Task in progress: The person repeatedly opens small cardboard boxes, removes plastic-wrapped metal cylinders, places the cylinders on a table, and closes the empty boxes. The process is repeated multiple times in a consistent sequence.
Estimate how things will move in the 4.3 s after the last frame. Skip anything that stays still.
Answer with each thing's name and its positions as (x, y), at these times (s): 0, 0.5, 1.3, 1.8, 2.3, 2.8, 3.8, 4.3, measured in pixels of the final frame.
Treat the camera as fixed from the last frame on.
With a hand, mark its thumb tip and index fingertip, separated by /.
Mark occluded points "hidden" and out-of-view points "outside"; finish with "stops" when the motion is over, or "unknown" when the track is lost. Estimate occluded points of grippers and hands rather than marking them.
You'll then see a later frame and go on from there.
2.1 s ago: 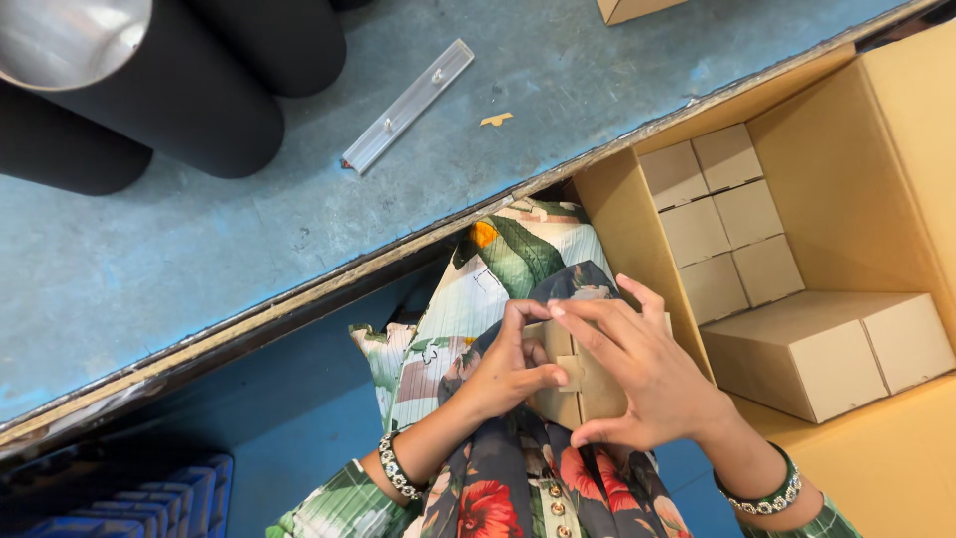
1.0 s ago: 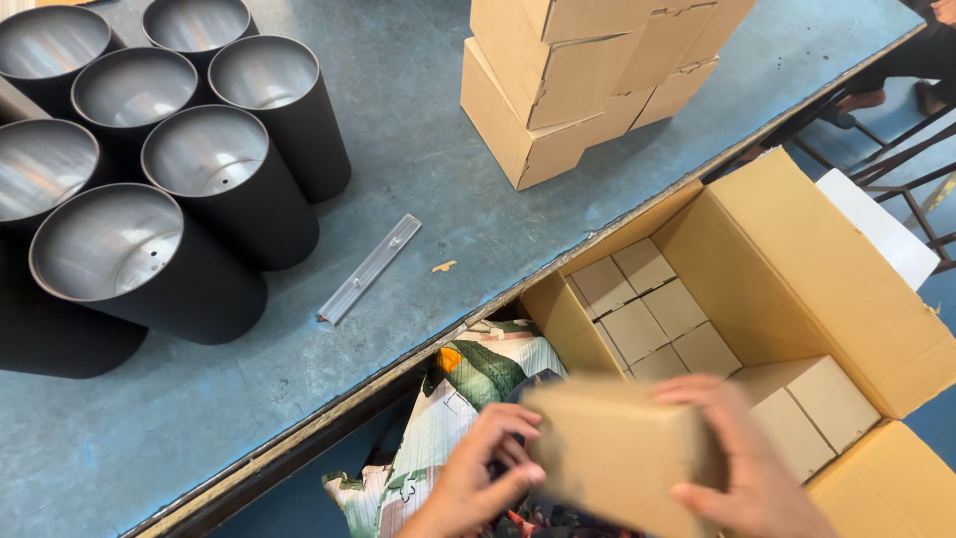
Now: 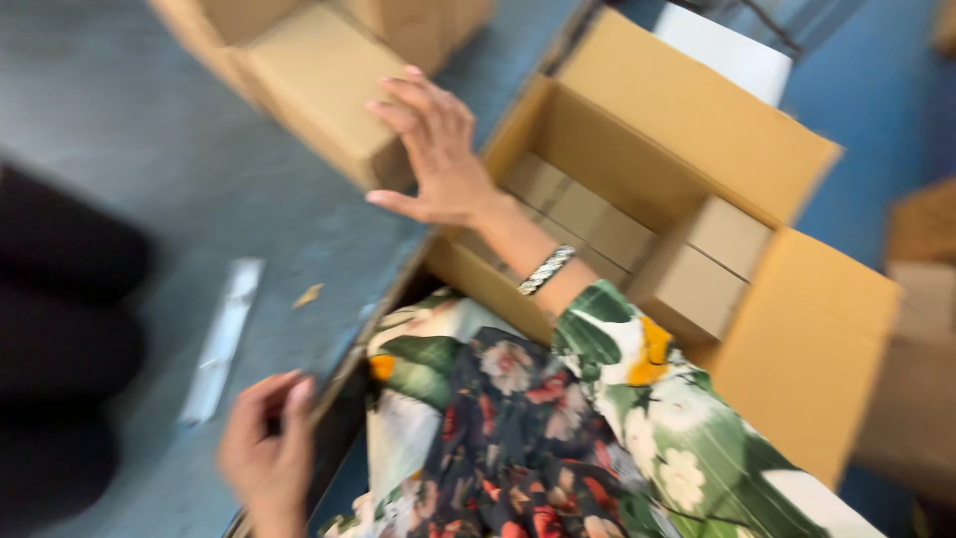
small brown cardboard box: (332, 93) (393, 158) stops
small brown cardboard box: (680, 291) (668, 284) (667, 287) (592, 361) (502, 396) (510, 394) (527, 406) (483, 422)
left hand: (301, 383)/(291, 377) (322, 366)/(313, 361) (349, 378)/(338, 375) (584, 462)/(520, 371) (536, 447)/(491, 398) (512, 430)/(480, 427) (513, 444)/(489, 440) (465, 466)/(441, 455)
right hand: (372, 198)/(383, 109) (706, 315)/(670, 264) (685, 300)/(622, 236) (606, 344)/(597, 270) (494, 373)/(482, 330) (502, 369)/(488, 326) (537, 374)/(516, 332) (567, 320)/(516, 323)

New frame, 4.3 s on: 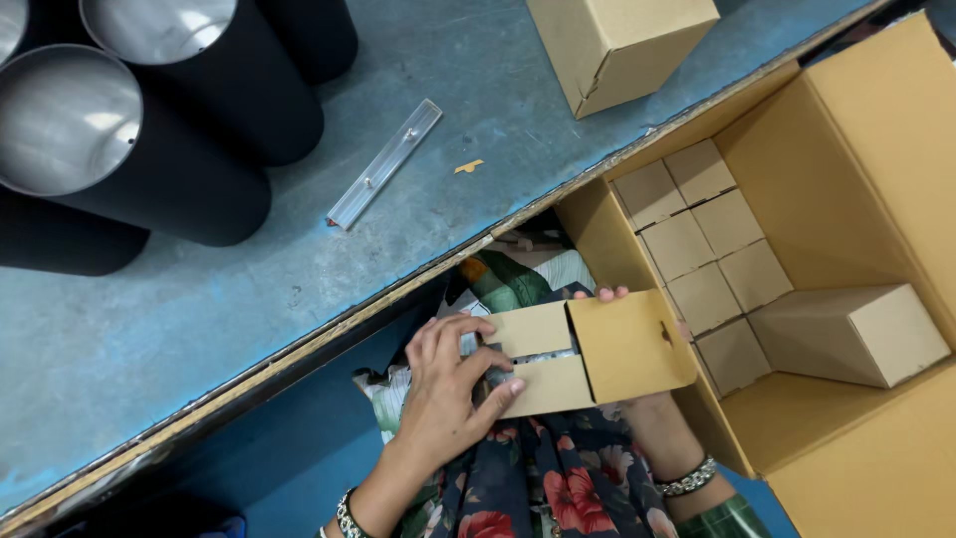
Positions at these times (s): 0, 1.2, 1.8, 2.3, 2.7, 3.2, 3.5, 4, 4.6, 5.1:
small brown cardboard box: (550, 362) (549, 369) (536, 384) (515, 372) (509, 395) (522, 378) (527, 387) (519, 378) (518, 383) (548, 337)
black metal cylinder: hidden (530, 358) (516, 388) (499, 357) (489, 372) (501, 373) (507, 377) (498, 367) (451, 363) (87, 375)
clear plastic bag: hidden (531, 355) (517, 380) (500, 351) (486, 369) (501, 375) (507, 383) (491, 376) (498, 349) (504, 328)
left hand: (516, 390)/(497, 368) (510, 333)/(505, 296) (492, 345)/(487, 337) (517, 380)/(512, 372) (516, 400)/(518, 390) (467, 395)/(482, 395) (509, 424)/(510, 412) (470, 393)/(471, 372) (488, 435)/(460, 432) (20, 462)/outside
right hand: (673, 315)/(620, 291) (679, 319)/(624, 299) (660, 315)/(605, 318) (660, 334)/(576, 303) (528, 443)/(532, 418) (541, 426)/(543, 338) (539, 436)/(540, 361) (530, 427)/(532, 350) (532, 440)/(542, 310) (568, 388)/(587, 266)

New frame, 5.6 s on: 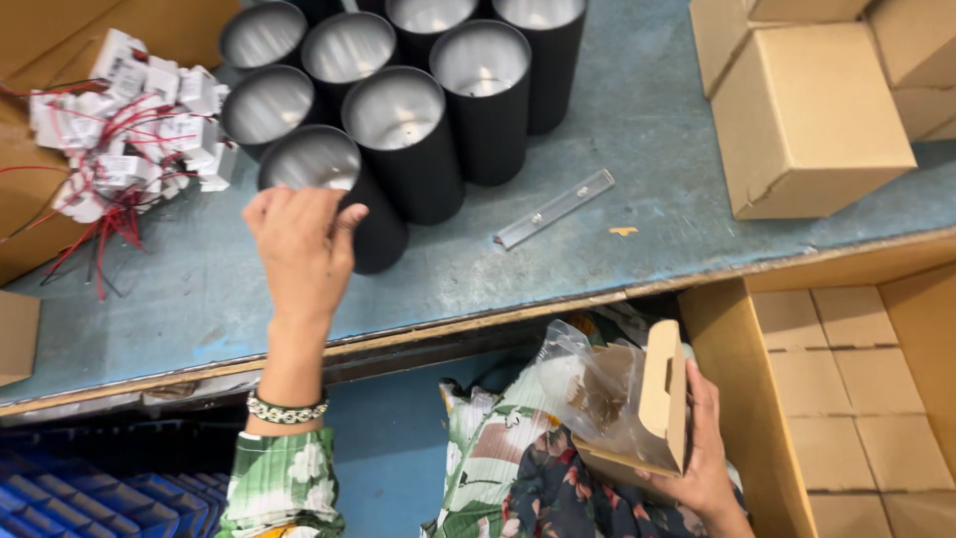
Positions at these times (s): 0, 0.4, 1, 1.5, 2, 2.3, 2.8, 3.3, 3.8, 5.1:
small brown cardboard box: (630, 411) (617, 432) (622, 445) (648, 438) (649, 451) (653, 459) (648, 466) (652, 462) (818, 425) (901, 109)
black metal cylinder: (338, 202) (318, 203) stops
clear plastic bag: (590, 392) (582, 408) (621, 454) hidden hidden hidden hidden hidden hidden hidden
left hand: (366, 200)/(343, 192) (560, 457)/(575, 387) (627, 453)/(640, 422) (640, 449)/(642, 387) (620, 420)/(622, 395) (626, 435)/(625, 416) (629, 434)/(629, 417) (640, 465)/(631, 378) (585, 354)/(598, 345) (575, 341)/(580, 341)
right hand: (635, 469)/(692, 362) (627, 503)/(682, 381) (646, 505)/(694, 393) (722, 503)/(772, 393) (633, 498)/(652, 418) (638, 493)/(662, 429) (618, 517)/(636, 373) (611, 519)/(632, 384) (794, 515)/outside (919, 132)/(931, 107)

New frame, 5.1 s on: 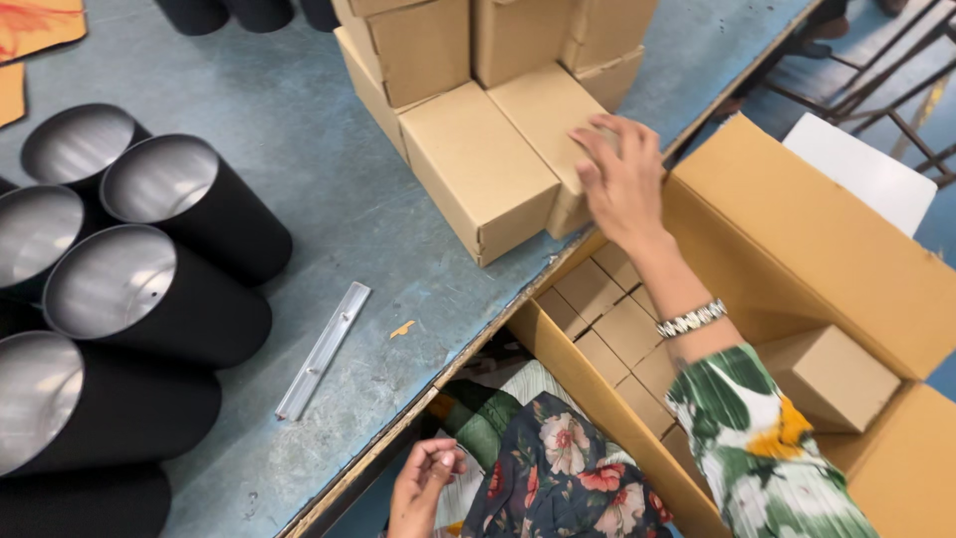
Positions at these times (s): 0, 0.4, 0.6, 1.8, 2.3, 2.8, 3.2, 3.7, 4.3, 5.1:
small brown cardboard box: (556, 138) (588, 220) stops
small brown cardboard box: (829, 377) (829, 377) (829, 377) (602, 501) outside outside outside outside (532, 531) (538, 528)
left hand: (452, 445)/(457, 436) (422, 460)/(424, 447) (424, 462)/(427, 447) outside/(636, 526) outside/(564, 506) outside/(506, 488) outside/(474, 499) outside outside (472, 479)/(482, 496)
right hand: (573, 159)/(572, 130) (669, 189)/(702, 151) (748, 265)/(816, 227) (679, 514)/(658, 437) outside outside/(489, 510) outside outside (653, 520)/(589, 468) outside/(533, 463)

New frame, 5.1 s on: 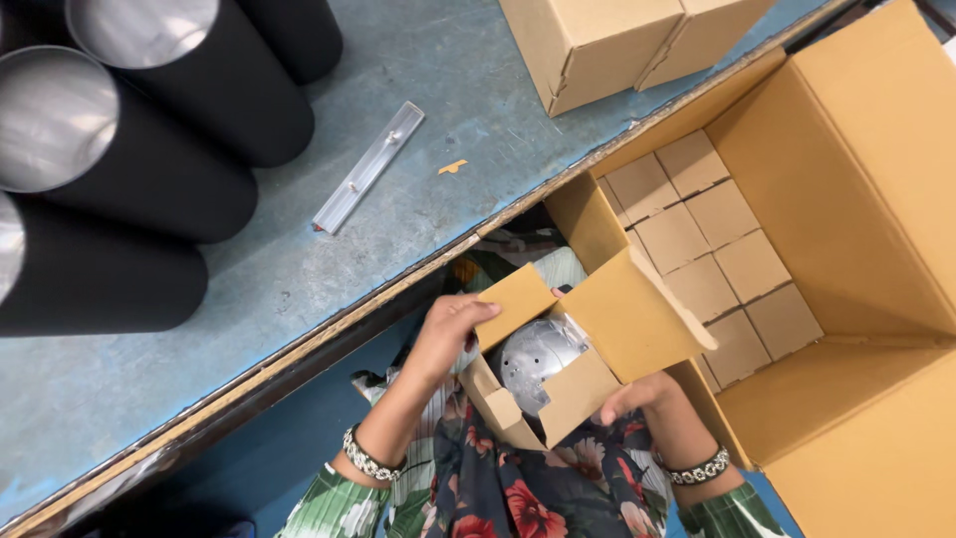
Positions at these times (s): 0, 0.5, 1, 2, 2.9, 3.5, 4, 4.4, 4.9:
small brown cardboard box: (545, 366) (551, 344) (545, 372) (558, 378) (564, 385) (536, 369) (539, 377) (578, 364) (567, 331)
black metal cylinder: (538, 362) (534, 323) (532, 369) (527, 353) (552, 398) (525, 373) (499, 350) (406, 352) (101, 385)
clear plastic bag: (544, 356) (540, 320) (539, 368) hidden (553, 406) (550, 404) (543, 420) (543, 374) (541, 323)
left hand: (499, 306)/(503, 324) (542, 415)/(510, 342) (553, 479)/(566, 479) (570, 437)/(561, 413) (505, 399)/(509, 387) (558, 400)/(565, 381) (546, 417)/(540, 394) (392, 468)/(353, 440) (158, 394)/(112, 390)
right hand: (600, 419)/(564, 299) (554, 398)/(542, 349) (555, 438)/(542, 388) (588, 428)/(578, 309) (592, 428)/(572, 311) (555, 422)/(572, 307) (546, 428)/(578, 314) (581, 410)/(608, 299) (582, 363)/(596, 269)

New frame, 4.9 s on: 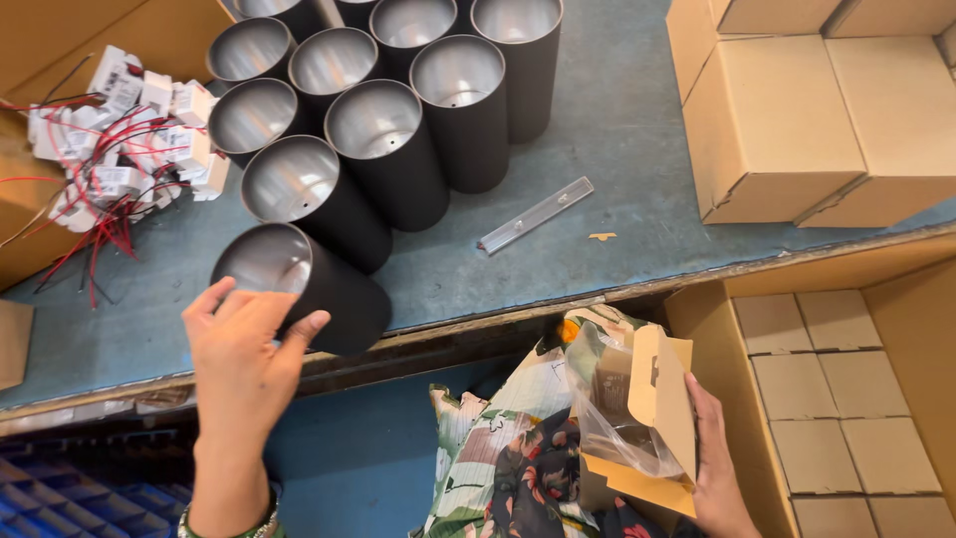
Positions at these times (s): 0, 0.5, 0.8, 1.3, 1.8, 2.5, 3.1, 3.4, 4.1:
small brown cardboard box: (639, 421) (620, 432) (631, 442) (634, 453) (659, 448) (670, 461) (639, 470) stops
black metal cylinder: (302, 291) (285, 280) (285, 224) (329, 212) stops
clear plastic bag: (615, 403) (593, 408) (608, 422) (635, 496) (651, 453) hidden hidden hidden hidden
left hand: (326, 315)/(303, 299) (320, 292)/(298, 287) (319, 216)/(293, 211) (637, 480)/(645, 450) (640, 477)/(656, 464) (651, 478)/(663, 431) (583, 433)/(581, 435) (584, 423)/(591, 427) (618, 468)/(616, 437)
right hand: (644, 460)/(688, 375) (616, 480)/(669, 379) (626, 494)/(682, 394) (641, 522)/(693, 395) (677, 500)/(744, 376) outside/(794, 421) (625, 513)/(627, 442) (609, 513)/(607, 392) (622, 522)/(627, 384)

